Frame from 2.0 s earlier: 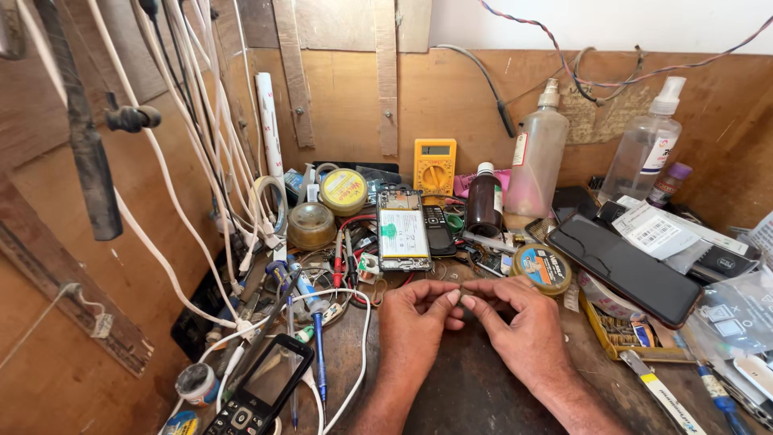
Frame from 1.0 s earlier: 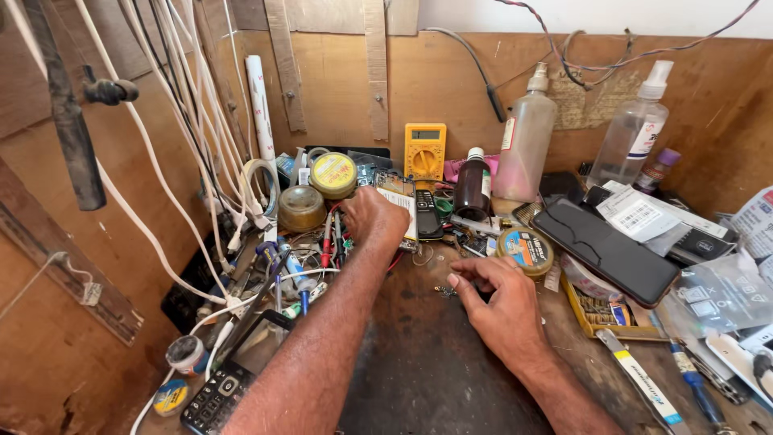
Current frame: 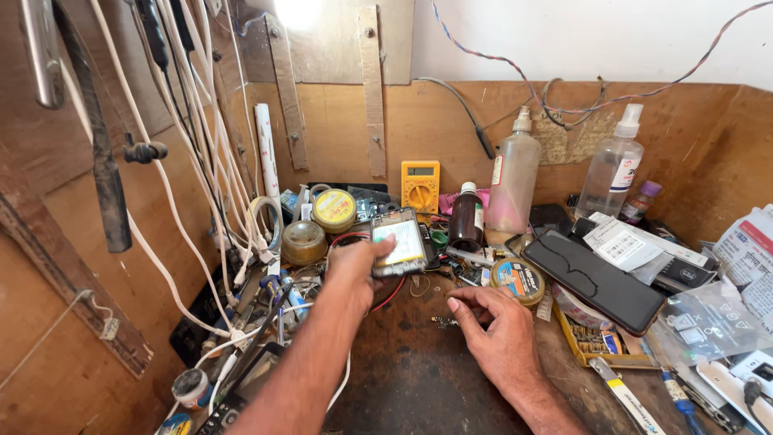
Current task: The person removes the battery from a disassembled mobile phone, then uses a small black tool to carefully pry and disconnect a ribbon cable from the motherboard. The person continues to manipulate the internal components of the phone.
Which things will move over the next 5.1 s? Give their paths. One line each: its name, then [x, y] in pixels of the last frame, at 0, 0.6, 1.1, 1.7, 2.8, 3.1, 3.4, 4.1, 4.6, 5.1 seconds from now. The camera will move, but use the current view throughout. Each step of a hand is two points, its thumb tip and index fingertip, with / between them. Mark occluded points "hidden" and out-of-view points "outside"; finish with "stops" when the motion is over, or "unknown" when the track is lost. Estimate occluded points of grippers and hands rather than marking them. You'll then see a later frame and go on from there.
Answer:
opened smartphone with white battery: [397, 243] [410, 263] [402, 270] [386, 266] [391, 261] stops
small phone circuit board: [443, 321] [443, 321] [443, 321] hidden [447, 277] stops
left hand: [393, 240]/[387, 239] [410, 271]/[396, 253] [415, 278]/[409, 264] [403, 274]/[394, 263] [413, 274]/[403, 265] [416, 275]/[409, 268] stops
right hand: [453, 304]/[457, 296] [463, 286]/[455, 282] [462, 294]/[466, 287] [452, 319]/[464, 318] [455, 274]/[456, 276] [454, 272]/[455, 275] [453, 273]/[456, 277] [457, 271]/[459, 275] [454, 266]/[456, 271] [452, 264]/[457, 274]

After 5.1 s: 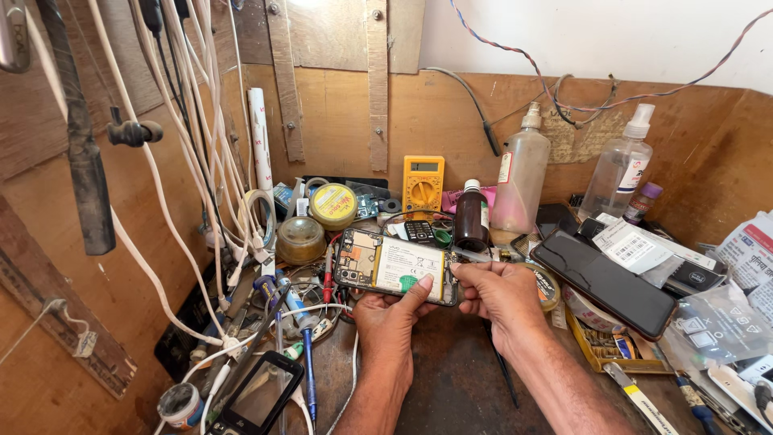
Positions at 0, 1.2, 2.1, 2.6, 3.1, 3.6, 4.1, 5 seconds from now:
opened smartphone with white battery: [397, 267] [401, 267] [432, 288] [433, 322] [425, 309] stops
small phone circuit board: [452, 275] [458, 278] [484, 277] [458, 277] [449, 268] [439, 267] stops
left hand: [425, 281]/[417, 270] [425, 280]/[418, 269] [362, 276]/[406, 273] [470, 342]/[425, 289] [458, 315]/[408, 264] [458, 320]/[408, 266] stops
right hand: [458, 267]/[463, 277] [464, 269]/[471, 268] [491, 272]/[485, 271] [462, 270]/[463, 270] [462, 257]/[461, 250] [449, 264]/[452, 263] [447, 267]/[450, 259] [443, 271]/[444, 265]

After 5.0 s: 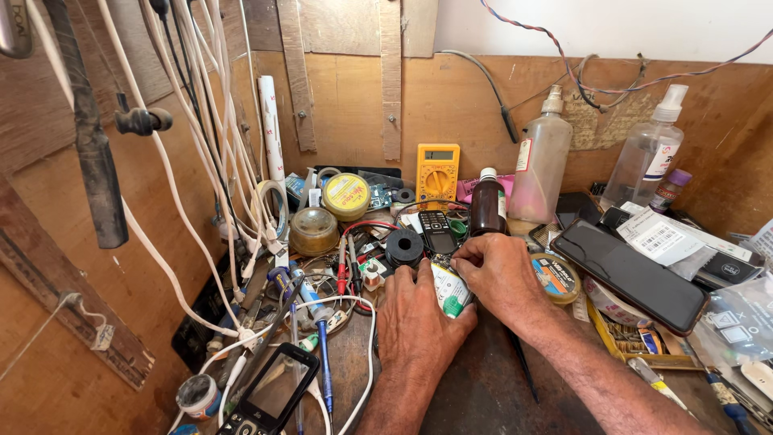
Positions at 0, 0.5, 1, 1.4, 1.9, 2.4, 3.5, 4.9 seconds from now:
opened smartphone with white battery: [437, 303] [443, 301] [443, 301] [442, 301] [440, 302] [440, 300] [440, 298] [436, 269]
small phone circuit board: [451, 263] [452, 260] [450, 261] [451, 259] [452, 261] [451, 257] [451, 254] [487, 239]
left hand: [473, 316]/[423, 261] [475, 311]/[426, 256] [475, 313]/[427, 258] [474, 313]/[425, 258] [473, 312]/[423, 258] [472, 309]/[422, 256] [476, 309]/[407, 239] [425, 275]/[367, 240]
right hand: [456, 263]/[457, 257] [450, 248]/[455, 251] [448, 252]/[451, 256] [448, 249]/[449, 255] [452, 257]/[454, 265] [451, 250]/[452, 259] [451, 250]/[449, 254] [478, 250]/[481, 239]

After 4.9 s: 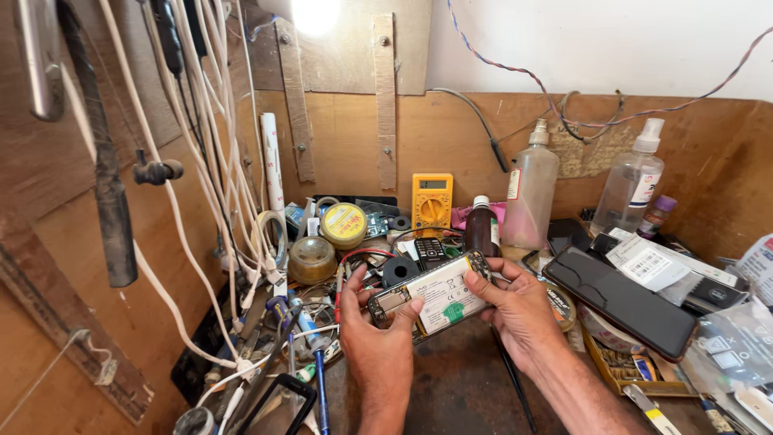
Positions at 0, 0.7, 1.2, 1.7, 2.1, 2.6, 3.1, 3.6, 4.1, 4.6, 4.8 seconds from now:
opened smartphone with white battery: [430, 296] [432, 282] [421, 278] [414, 285] [410, 285] [418, 286] [420, 287] [419, 288] [416, 290] [413, 277] [420, 269]
small phone circuit board: [478, 266] [466, 294] [458, 313] [449, 321] [446, 320] [446, 322] [446, 325] [440, 328] [437, 330] [446, 310] [443, 315]
left hand: [419, 302]/[364, 268] [417, 288]/[401, 276] [424, 279]/[405, 258] [419, 288]/[399, 267] [414, 287]/[406, 273] [414, 282]/[408, 272] [415, 283]/[410, 275] [416, 284]/[411, 276] [414, 282]/[409, 273] [430, 294]/[401, 255] [431, 292]/[401, 242]
right hand: [470, 276]/[473, 266] [469, 280]/[481, 277] [441, 299]/[455, 290] [482, 305]/[479, 303] [476, 305]/[474, 294] [466, 336]/[467, 294] [463, 339]/[460, 301] [460, 340]/[453, 303] [460, 339]/[454, 312] [475, 304]/[474, 290] [476, 302]/[470, 292]

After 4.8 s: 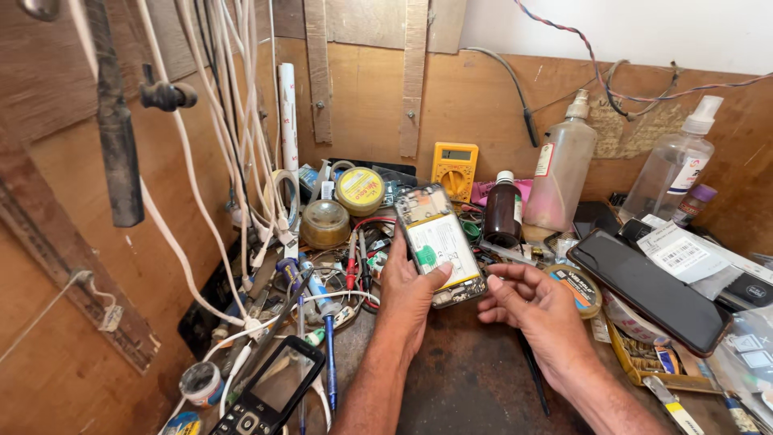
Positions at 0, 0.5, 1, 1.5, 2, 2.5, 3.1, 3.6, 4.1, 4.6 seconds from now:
left hand: [450, 269]/[421, 216] [458, 291]/[448, 239] [454, 296]/[443, 233] [452, 294]/[438, 232] [455, 289]/[442, 230] [456, 294]/[437, 231] [454, 296]/[437, 231] [453, 298]/[436, 232] stops
right hand: [494, 283]/[488, 272] [489, 275]/[483, 268] [476, 316]/[478, 264] [479, 314]/[471, 271] [482, 307]/[482, 276] [474, 294]/[478, 286] [471, 287]/[474, 280] [470, 293]/[474, 285] [470, 290]/[472, 281] [482, 289]/[478, 279]

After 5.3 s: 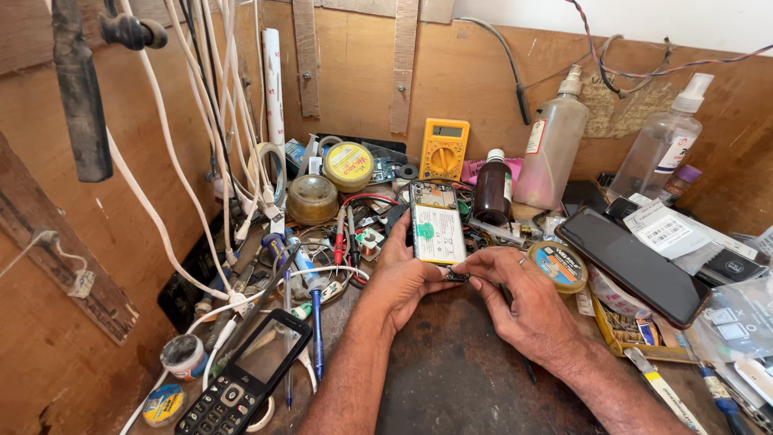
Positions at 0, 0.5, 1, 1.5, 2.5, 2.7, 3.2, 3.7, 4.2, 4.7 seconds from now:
right hand: [479, 286]/[475, 259] [476, 287]/[471, 264] [477, 290]/[469, 266] [490, 265]/[490, 247] [458, 266]/[468, 245] [456, 265]/[466, 244] [458, 267]/[464, 246] [459, 269]/[462, 249] [477, 287]/[473, 259] [473, 296]/[469, 265]

